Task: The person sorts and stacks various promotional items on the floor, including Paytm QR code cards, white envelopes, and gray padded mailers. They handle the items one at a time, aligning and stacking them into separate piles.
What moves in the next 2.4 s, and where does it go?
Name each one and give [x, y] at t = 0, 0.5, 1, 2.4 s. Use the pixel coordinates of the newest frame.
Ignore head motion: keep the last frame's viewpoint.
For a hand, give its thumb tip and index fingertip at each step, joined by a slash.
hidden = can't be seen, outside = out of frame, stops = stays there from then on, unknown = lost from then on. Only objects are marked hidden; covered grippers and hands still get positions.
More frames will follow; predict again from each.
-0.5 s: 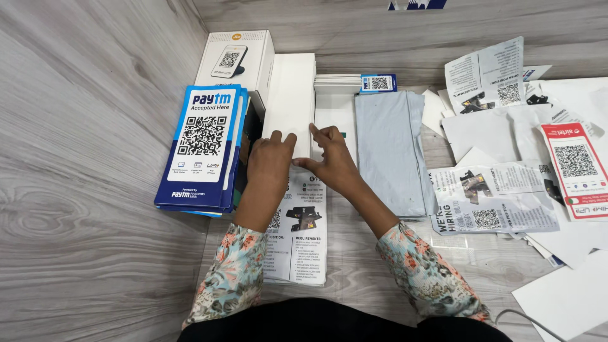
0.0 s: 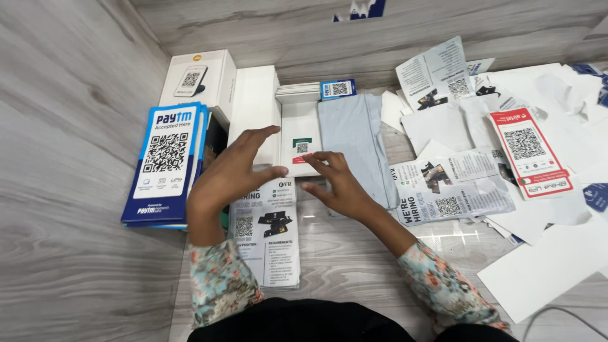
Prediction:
"We're Hiring" flyer: [450, 187] [466, 193] [474, 192] [546, 173]
left hand: [287, 175]/[277, 131] [456, 196]/[453, 161] [449, 180]/[460, 169] [523, 130]/[512, 109]
right hand: [303, 190]/[303, 158] [491, 174]/[504, 158] [499, 192]/[523, 159] [570, 177]/[581, 165]

